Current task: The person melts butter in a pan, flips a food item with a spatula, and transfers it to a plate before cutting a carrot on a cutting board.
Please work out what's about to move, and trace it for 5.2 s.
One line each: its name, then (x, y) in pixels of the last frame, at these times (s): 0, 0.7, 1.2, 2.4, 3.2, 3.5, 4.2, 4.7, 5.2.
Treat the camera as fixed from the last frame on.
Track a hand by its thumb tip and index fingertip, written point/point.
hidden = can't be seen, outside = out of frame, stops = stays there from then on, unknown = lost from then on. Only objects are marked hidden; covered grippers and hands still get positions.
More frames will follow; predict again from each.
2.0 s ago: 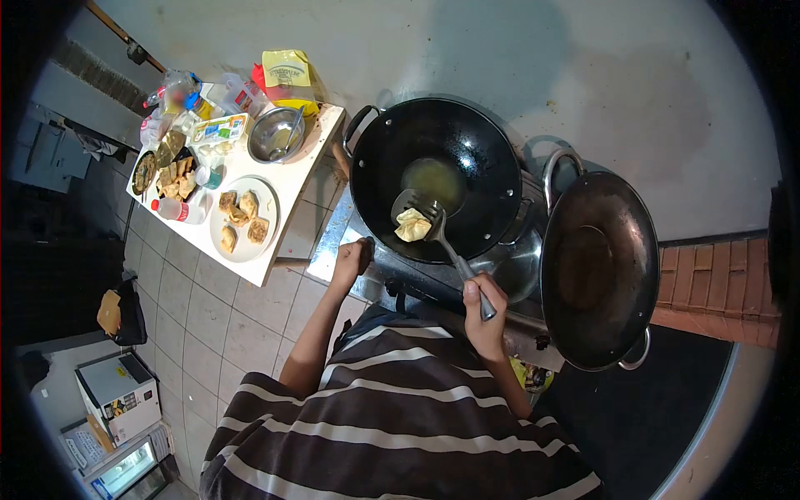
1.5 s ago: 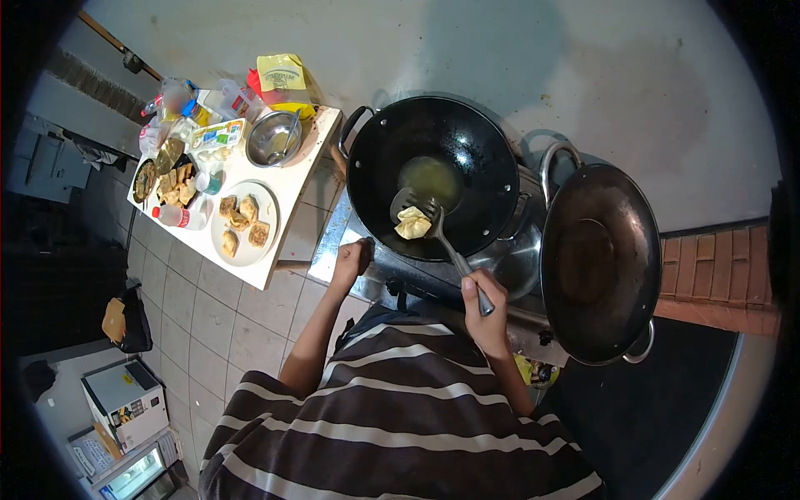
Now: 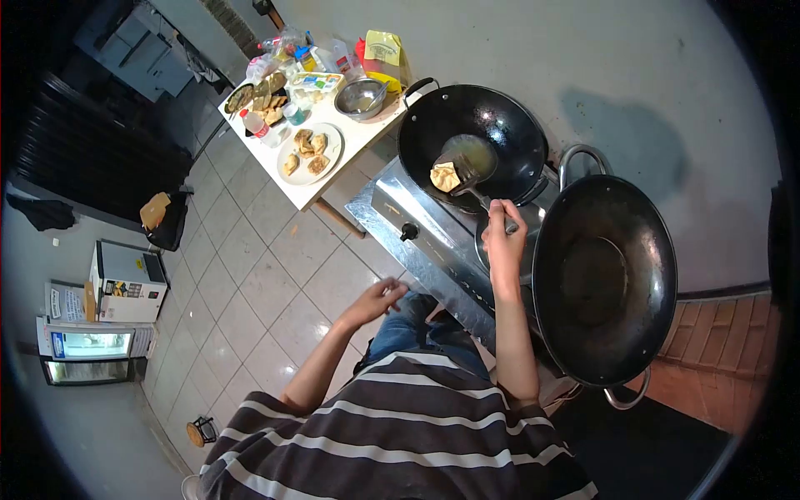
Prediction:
slotted spatula: (476, 194) (484, 189) (482, 165) (291, 111) (280, 96) (281, 92) (288, 129) (334, 197) (468, 183)
pale fried food piece: (444, 176) (446, 174) (436, 159) (264, 124) (270, 101) (270, 105) (270, 105) (270, 105) hidden
left hand: (405, 285)/(403, 285) (400, 289)/(402, 292) (369, 276)/(375, 280) (237, 244)/(245, 248) (214, 202)/(222, 207) (213, 200)/(221, 206) (211, 215)/(218, 221) (237, 224)/(243, 233) (284, 274)/(292, 281)
right hand: (495, 196)/(487, 209) (511, 183)/(508, 195) (509, 148)/(506, 161) (275, 84)/(280, 92) (266, 85)/(269, 87) (263, 84)/(266, 84) (267, 115)/(265, 124) (301, 208)/(297, 221) (459, 179)/(461, 189)

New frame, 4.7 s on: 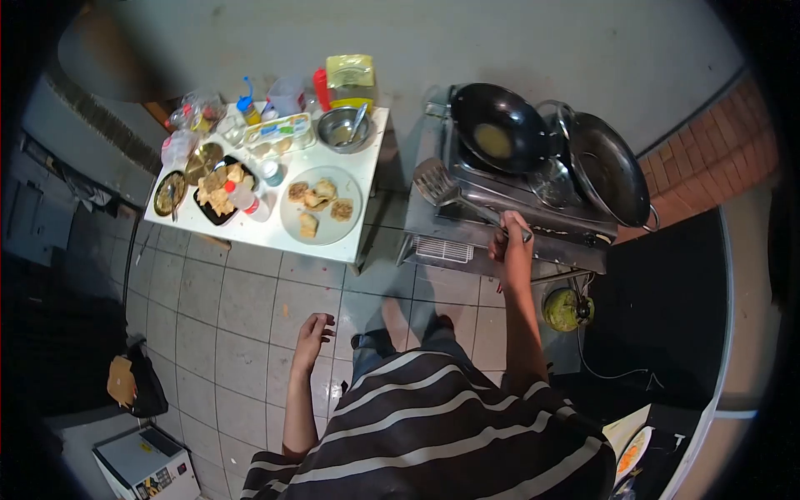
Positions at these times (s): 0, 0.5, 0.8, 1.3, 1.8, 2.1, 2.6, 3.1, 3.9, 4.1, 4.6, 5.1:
slotted spatula: (468, 205) (533, 154) (509, 142) (516, 151) (516, 151) (516, 151) hidden hidden hidden hidden hidden hidden
left hand: (323, 311)/(332, 317) (433, 312)/(435, 316) (427, 333)/(430, 338) (425, 250)/(446, 244) (536, 349)/(552, 324) (542, 344)/(542, 349) outside/(574, 499) (600, 474)/(598, 472) (600, 488)/(608, 487) stops
right hand: (510, 210)/(504, 225) (561, 150)/(556, 156) (531, 141)/(533, 139) (478, 270)/(485, 231) (542, 319)/(525, 299) (569, 409)/(579, 380) (571, 496)/(574, 475) outside outside outside outside outside

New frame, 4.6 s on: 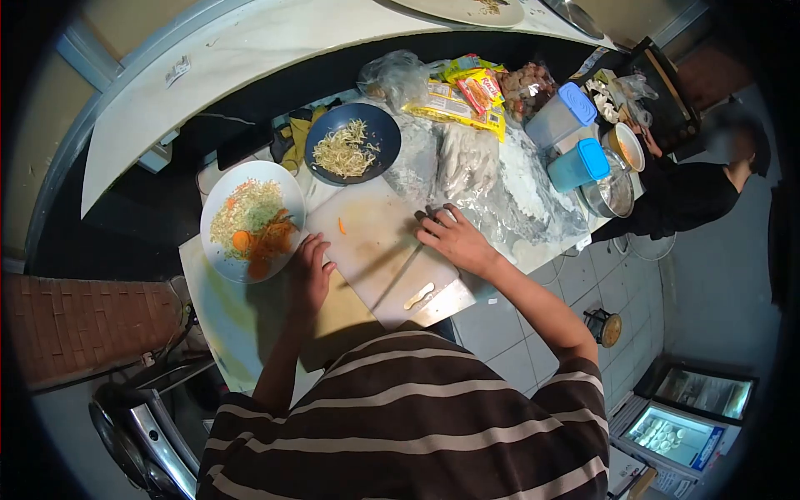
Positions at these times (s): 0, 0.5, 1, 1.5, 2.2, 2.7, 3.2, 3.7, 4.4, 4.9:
kitchen knife: (410, 259) (426, 239) (427, 272) (410, 264) (392, 257) (395, 270) stops
small carrot piece: (341, 225) (341, 225) (341, 225) (341, 225) (341, 225) (363, 257) (366, 256) (369, 254) stops
left hand: (333, 262)/(328, 242) (334, 263)/(327, 243) (342, 274)/(327, 241) (375, 277)/(350, 248) (363, 245)/(339, 220) (364, 265)/(351, 250) (366, 260)/(356, 250) (367, 260)/(360, 250) (372, 279)/(364, 260) (375, 277)/(367, 254)
right hand: (435, 239)/(423, 231) (436, 269)/(441, 260) (444, 294)/(441, 295) (428, 305)/(429, 289) (416, 289)/(420, 295) (419, 296)/(425, 300) (414, 301)/(421, 305) stops

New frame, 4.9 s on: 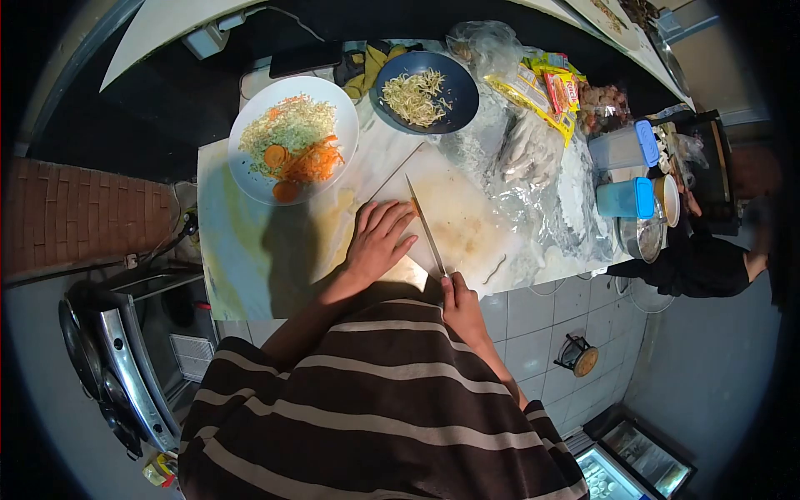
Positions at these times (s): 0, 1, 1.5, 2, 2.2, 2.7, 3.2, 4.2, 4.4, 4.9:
kitchen knife: (430, 237) (428, 238) (428, 237) (425, 236) (422, 234) (441, 245) (437, 240) (444, 250) (454, 243) (446, 242)
small carrot piece: (415, 206) (409, 207) (411, 205) (407, 197) (405, 194) (413, 199) (428, 202) (432, 195) stops
right hand: (445, 277)/(448, 282) (444, 277)/(448, 280) (443, 274)/(448, 277) (438, 272)/(446, 276) (436, 270)/(447, 274) (454, 281)/(463, 283) (450, 275)/(455, 279) (459, 285)/(458, 292) (464, 279)/(464, 283) (458, 275)/(457, 282)

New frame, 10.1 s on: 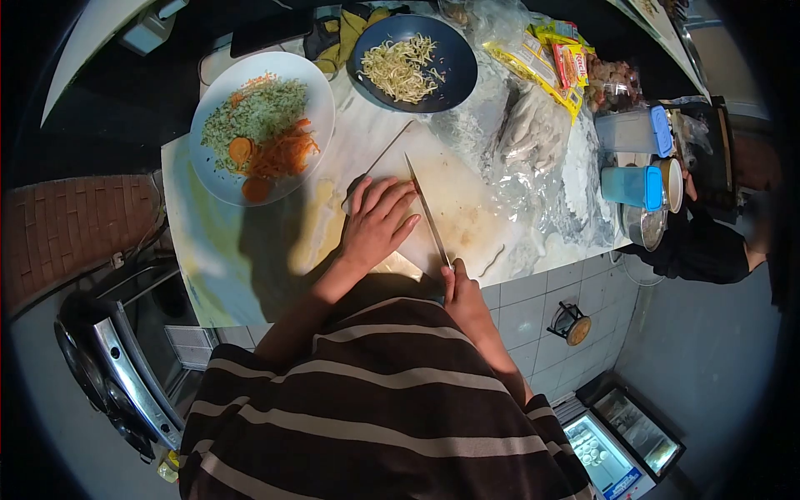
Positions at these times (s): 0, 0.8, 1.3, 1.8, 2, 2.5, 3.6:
kitchen knife: (432, 225) (433, 227) (437, 230) (438, 230) (448, 232) (444, 234) (483, 241)
left hand: (414, 214)/(414, 190) (413, 214)/(413, 186) (413, 215)/(414, 187) (414, 215)/(413, 187) (414, 214)/(413, 188) (411, 202)/(409, 177) (280, 48)/(270, 44)
right hand: (444, 266)/(451, 269) (444, 270)/(450, 269) (453, 271)/(460, 275) (454, 270)/(461, 273) (465, 277)/(468, 283) (463, 274)/(463, 276) (491, 282)/(485, 284)

